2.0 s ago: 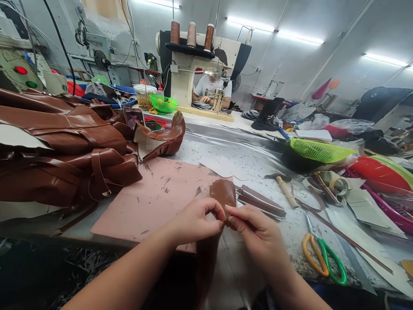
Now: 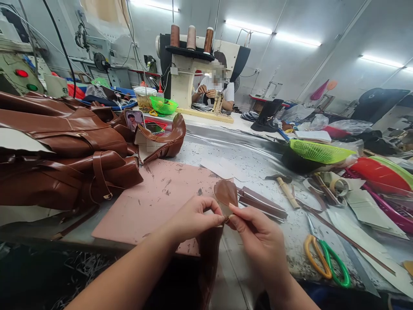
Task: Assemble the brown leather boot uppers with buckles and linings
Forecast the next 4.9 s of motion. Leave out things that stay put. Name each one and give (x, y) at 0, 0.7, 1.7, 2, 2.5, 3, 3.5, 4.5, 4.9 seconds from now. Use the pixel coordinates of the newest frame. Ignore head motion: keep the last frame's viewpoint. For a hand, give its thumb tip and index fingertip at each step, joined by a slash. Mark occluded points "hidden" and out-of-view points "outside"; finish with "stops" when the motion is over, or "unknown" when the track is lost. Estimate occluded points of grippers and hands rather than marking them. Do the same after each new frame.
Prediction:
brown leather boot upper: (225, 243) (225, 242) (226, 244) (225, 243) (225, 244) (225, 245) (227, 246) (232, 237) (234, 245)
right hand: (232, 217)/(226, 210) (232, 215)/(226, 208) (230, 215)/(221, 208) (229, 225)/(226, 213) (230, 226)/(225, 211) (230, 228)/(226, 212) (231, 227)/(225, 213) (270, 230)/(261, 241) (267, 238)/(254, 251)

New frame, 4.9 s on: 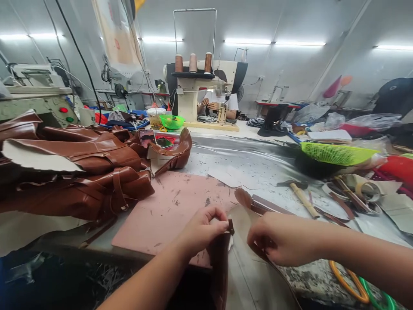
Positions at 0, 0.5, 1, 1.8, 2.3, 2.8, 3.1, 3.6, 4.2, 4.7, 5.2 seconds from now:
left hand: (232, 226)/(224, 224) (231, 224)/(225, 224) (229, 222)/(224, 223) (234, 222)/(227, 223) (236, 223)/(228, 223) (238, 225)/(229, 225) (238, 228)/(232, 229) (237, 229)/(231, 228) (237, 234)/(235, 234) (238, 235)/(237, 235) (239, 233)/(235, 230)
right hand: (275, 248)/(262, 261) (252, 237)/(245, 242) (243, 236)/(242, 230) (248, 238)/(244, 234) (247, 237)/(243, 233) (247, 235)/(244, 231) (249, 237)/(246, 232) (251, 243)/(248, 237) (252, 240)/(254, 234) (253, 238)/(249, 236) (255, 239)/(253, 246)

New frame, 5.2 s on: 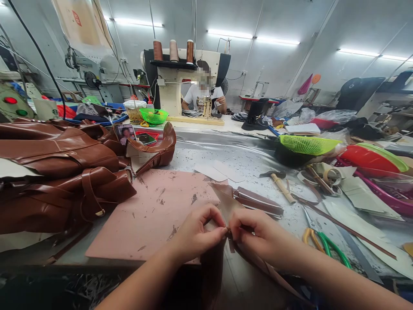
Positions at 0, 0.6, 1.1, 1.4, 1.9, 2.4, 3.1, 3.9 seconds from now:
left hand: (225, 229)/(221, 227) (227, 235)/(224, 230) (229, 240)/(217, 224) (222, 240)/(220, 224) (226, 236)/(220, 227) (226, 235)/(222, 228) (226, 234)/(226, 231) (229, 235)/(224, 226)
right hand: (241, 234)/(239, 241) (237, 233)/(235, 234) (235, 233)/(223, 233) (234, 229)/(230, 236) (234, 229)/(233, 237) (235, 232)/(228, 230) (241, 236)/(240, 234) (241, 233)/(236, 231)

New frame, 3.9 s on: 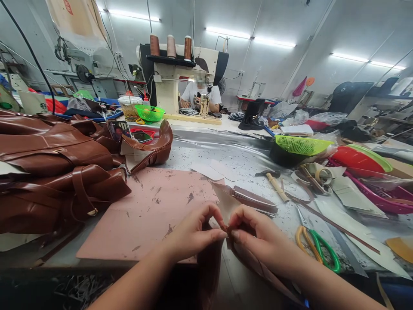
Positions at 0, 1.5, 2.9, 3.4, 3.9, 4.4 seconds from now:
left hand: (225, 235)/(221, 226) (222, 226)/(213, 231) (220, 228)/(211, 228) (210, 233)/(221, 229) (216, 241)/(220, 235) (224, 234)/(223, 229)
right hand: (237, 232)/(232, 231) (229, 233)/(221, 232) (231, 233)/(229, 237) (233, 234)/(229, 236) (232, 238)/(228, 242) (237, 239)/(229, 235)

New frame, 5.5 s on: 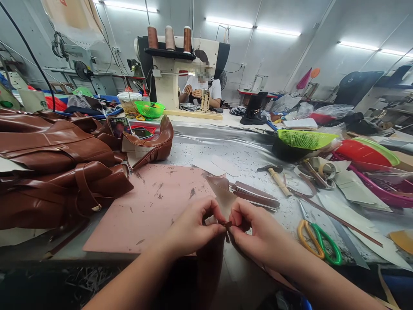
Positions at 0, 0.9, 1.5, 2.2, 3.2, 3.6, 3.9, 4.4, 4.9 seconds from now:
brown leather boot upper: (227, 250) (229, 250) (228, 250) (228, 252) (227, 252) (228, 254) (225, 255) (201, 252) (193, 283)
left hand: (223, 228)/(219, 221) (218, 227)/(224, 229) (225, 227)/(221, 215) (229, 229)/(225, 220) (232, 235)/(224, 238) (232, 232)/(223, 233) (229, 236)/(222, 234) (204, 231)/(199, 228) (204, 251)/(197, 248)
right hand: (237, 229)/(239, 229) (237, 227)/(241, 225) (232, 224)/(227, 227) (232, 218)/(231, 226) (238, 225)/(237, 236) (237, 220)/(236, 233) (230, 226)/(232, 238) (204, 219)/(211, 232) (204, 232)/(209, 242)

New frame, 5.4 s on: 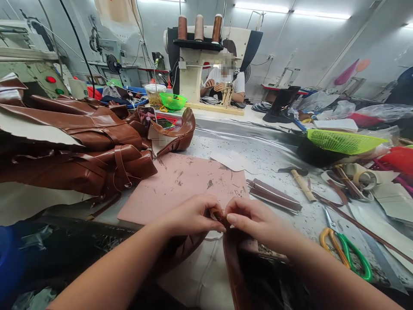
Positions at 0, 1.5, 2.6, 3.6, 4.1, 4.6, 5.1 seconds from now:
brown leather boot upper: (216, 258) (218, 258) (228, 242) (232, 232) (239, 229) (246, 225) (248, 223)
left hand: (225, 231)/(221, 225) (224, 222)/(219, 213) (225, 219)/(228, 216) (223, 231)/(216, 238) (234, 251)/(227, 255) (249, 253)/(242, 261) (250, 256)/(244, 261)
right hand: (227, 217)/(230, 224) (234, 221)/(228, 226) (230, 203)/(234, 211) (238, 191)/(242, 209) (238, 190)/(241, 196) (247, 179)/(247, 184) (249, 176)/(248, 175)

